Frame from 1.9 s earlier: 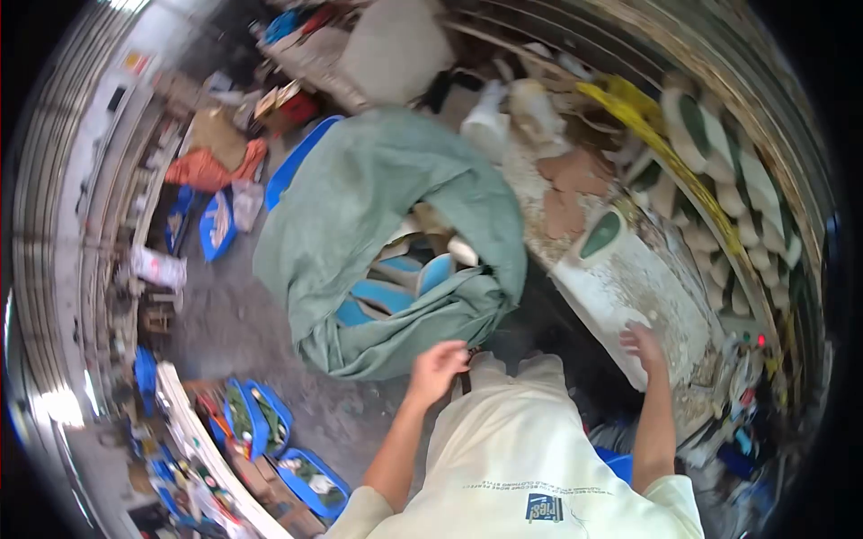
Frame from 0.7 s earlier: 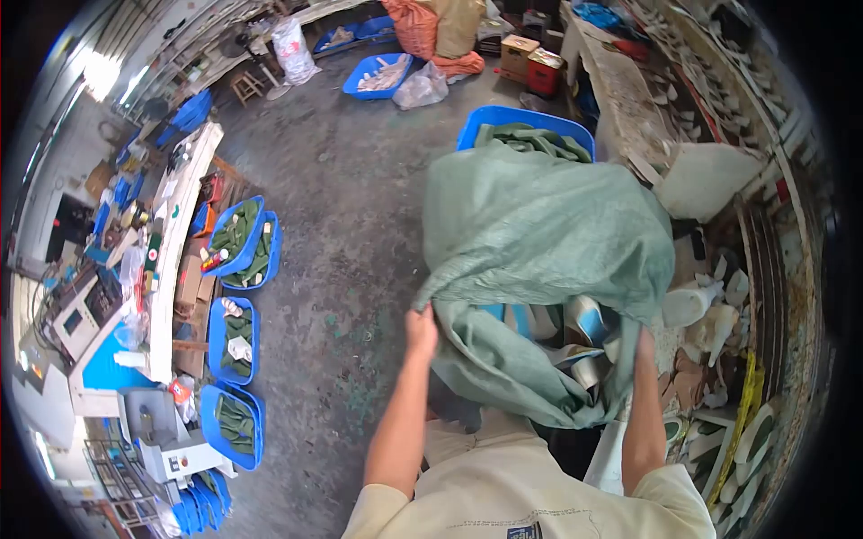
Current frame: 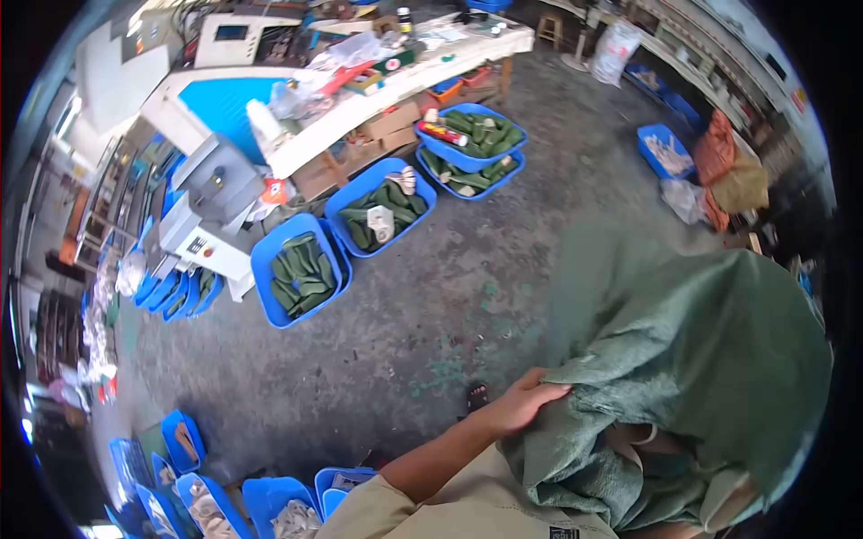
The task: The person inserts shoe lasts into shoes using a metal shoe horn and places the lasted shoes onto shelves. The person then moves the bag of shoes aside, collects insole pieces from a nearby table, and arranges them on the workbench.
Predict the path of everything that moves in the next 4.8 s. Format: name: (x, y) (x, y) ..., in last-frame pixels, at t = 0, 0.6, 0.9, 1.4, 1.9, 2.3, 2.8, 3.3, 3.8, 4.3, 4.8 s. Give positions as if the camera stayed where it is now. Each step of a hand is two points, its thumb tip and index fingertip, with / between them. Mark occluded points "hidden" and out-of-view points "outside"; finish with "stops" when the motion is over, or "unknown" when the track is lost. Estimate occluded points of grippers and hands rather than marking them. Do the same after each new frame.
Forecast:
green woven sack of shoes: (681, 377) (384, 174) (358, 181) (375, 179) (370, 190) stops
left hand: (561, 386)/(568, 381) (305, 192)/(319, 184) (308, 144)/(319, 141) (316, 95)/(321, 99) (444, 125)/(446, 127) (430, 108)/(433, 113) (506, 66)/(508, 68) (543, 67)/(544, 68) (646, 155)/(645, 152) (628, 199)/(627, 199) (647, 303)/(644, 301)
right hand: (692, 412)/(683, 403) (399, 71)/(396, 76) (340, 43)/(343, 37) (537, 196)/(539, 197) (559, 86)/(557, 87) (522, 60)/(525, 63) (534, 39)/(536, 40) (506, 41)/(508, 42) (547, 93)/(546, 93) (505, 168)/(503, 165) (568, 374)/(564, 371)

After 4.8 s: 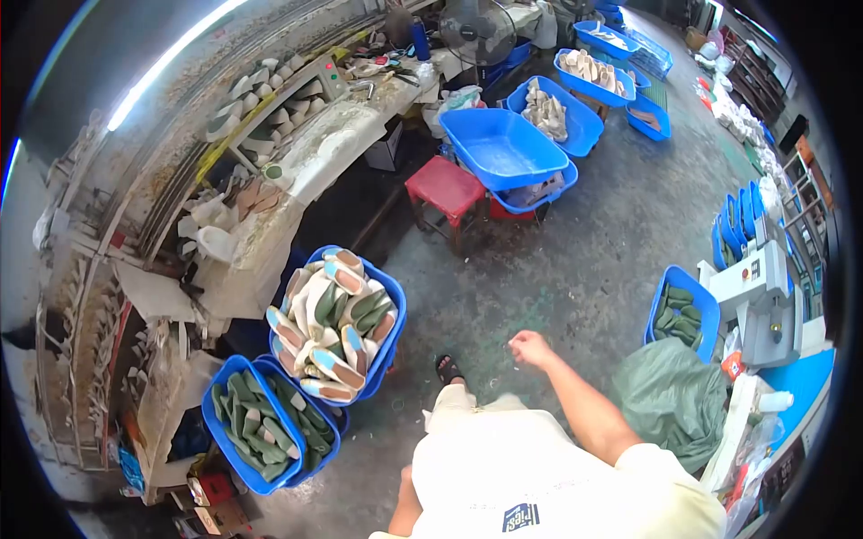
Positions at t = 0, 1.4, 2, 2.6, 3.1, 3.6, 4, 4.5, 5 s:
tan insole piece: hidden hidden hidden hidden hidden hidden (422, 12) outside (323, 57)
left hand: (419, 460)/(420, 461) (329, 197)/(332, 204) (309, 133)/(310, 141) (350, 72)/(352, 79) (359, 68)/(361, 74) (358, 70)/(361, 77) (358, 73)/(361, 79) (347, 84)/(349, 90) (321, 61)/(316, 69)
right hand: (511, 342)/(513, 345) (441, 117)/(443, 123) (413, 27)/(418, 30) (420, 18)/(422, 19) (415, 24)/(419, 22) (416, 23)/(418, 21) (415, 16)/(418, 16) outside (321, 50)/(323, 55)

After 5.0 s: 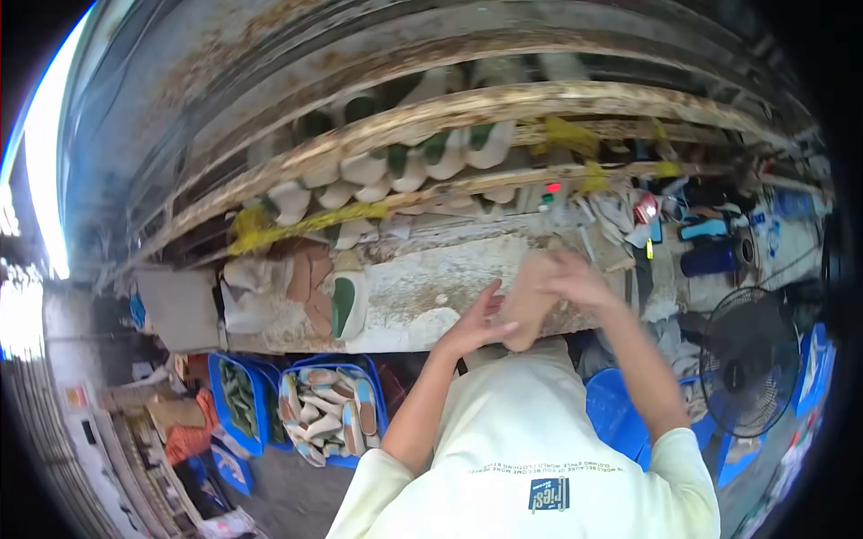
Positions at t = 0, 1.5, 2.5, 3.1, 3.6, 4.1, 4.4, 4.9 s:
tan insole piece: (530, 299) hidden hidden hidden hidden (367, 305) stops
stack of tan insole pieces: hidden hidden hidden hidden (770, 259) (794, 204) (776, 273) (382, 289)
left hand: (510, 321)/(500, 287) (605, 248)/(597, 263) (627, 221)/(621, 235) (608, 239)/(602, 255) (581, 264)/(577, 281) (492, 361)/(494, 381) (413, 385)/(413, 384) (310, 423)/(315, 420)
right hand: (544, 286)/(551, 255) (745, 266)/(740, 272) (737, 271)/(731, 271) (760, 270)/(755, 274) (785, 259)/(783, 266) (817, 217)/(816, 217) (816, 258)/(812, 241) (366, 330)/(358, 323)

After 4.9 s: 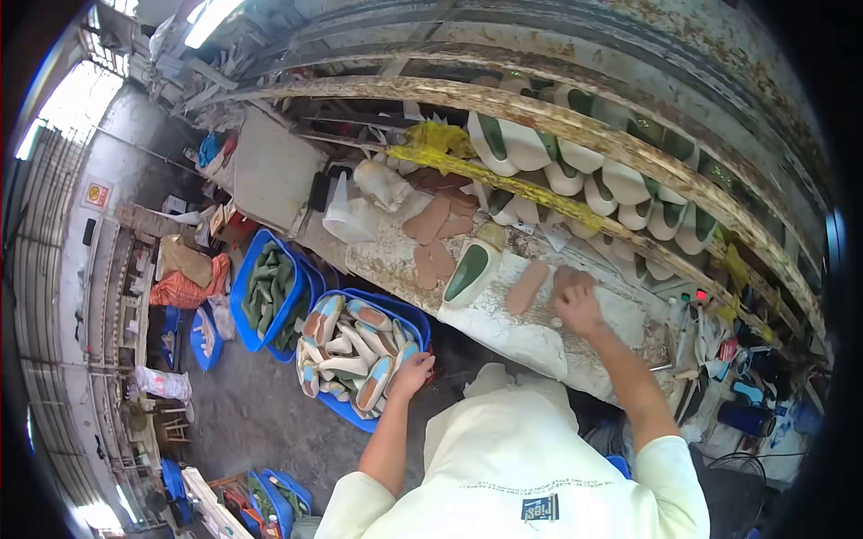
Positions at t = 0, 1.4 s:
left hand: (434, 358)/(431, 356) (324, 164)/(299, 150)
right hand: (563, 311)/(561, 302) (545, 389)/(549, 393)

